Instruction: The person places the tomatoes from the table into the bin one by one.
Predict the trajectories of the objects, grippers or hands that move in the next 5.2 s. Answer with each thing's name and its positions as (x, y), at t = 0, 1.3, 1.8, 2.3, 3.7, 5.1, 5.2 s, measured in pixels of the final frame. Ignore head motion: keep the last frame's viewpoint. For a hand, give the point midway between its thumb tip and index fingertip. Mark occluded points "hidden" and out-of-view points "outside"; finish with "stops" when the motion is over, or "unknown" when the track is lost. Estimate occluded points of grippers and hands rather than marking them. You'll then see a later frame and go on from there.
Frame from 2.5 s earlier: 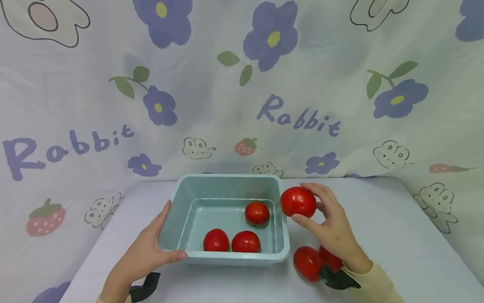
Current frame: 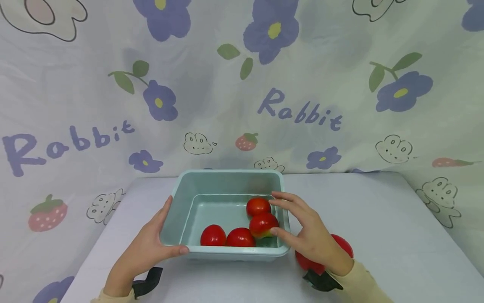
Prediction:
red tomato with yellow-green top: (341, 247) (341, 247) (341, 247) (341, 247) (333, 250) (332, 234) (331, 232)
right hand: (263, 218) (322, 225) (329, 237) (332, 247) (329, 254) (330, 235) (328, 234)

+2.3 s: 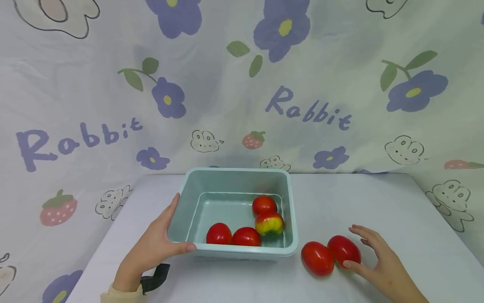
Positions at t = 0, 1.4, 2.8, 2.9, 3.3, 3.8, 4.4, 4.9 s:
red tomato with yellow-green top: (344, 252) (344, 251) (345, 234) (343, 232) (339, 226) (329, 223) (318, 219) (307, 217)
right hand: (339, 248) (336, 255) (338, 236) (336, 235) (333, 229) (323, 226) (310, 222) (300, 220)

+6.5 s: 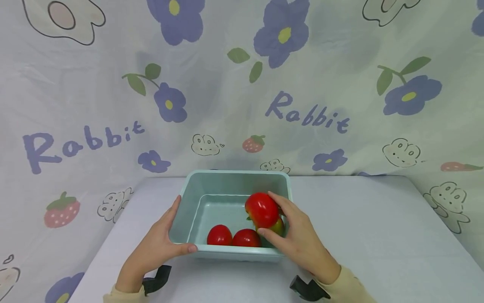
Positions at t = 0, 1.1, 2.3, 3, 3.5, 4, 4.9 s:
red tomato with yellow-green top: (262, 210) (220, 215) stops
right hand: (254, 213) (243, 206) (280, 205) (301, 213) (309, 226) (309, 245) (306, 258)

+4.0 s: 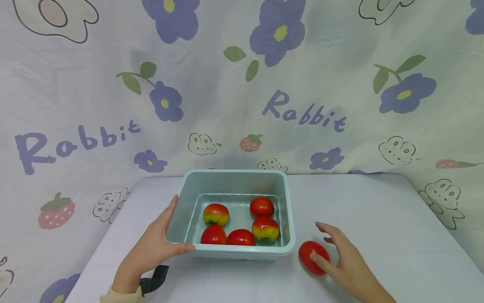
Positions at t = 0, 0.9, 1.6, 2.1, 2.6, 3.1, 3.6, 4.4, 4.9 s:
red tomato with yellow-green top: (314, 258) (314, 258) (314, 258) (315, 256) (315, 251) (316, 246) (318, 239) (322, 229) (318, 224)
right hand: (306, 243) (303, 256) (302, 263) (303, 261) (303, 256) (304, 250) (305, 243) (310, 232) (307, 225)

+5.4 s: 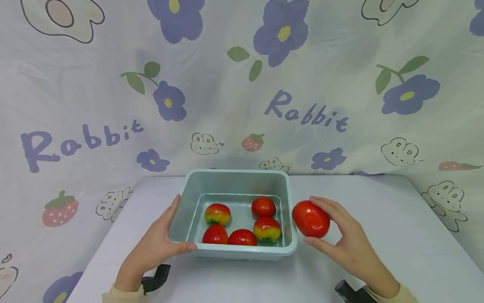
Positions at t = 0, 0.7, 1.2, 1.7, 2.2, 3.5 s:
red tomato with yellow-green top: (311, 219) (293, 212) (275, 211) (263, 208) (257, 204) (235, 208)
right hand: (300, 220) (282, 214) (265, 212) (250, 210) (244, 206) (245, 202)

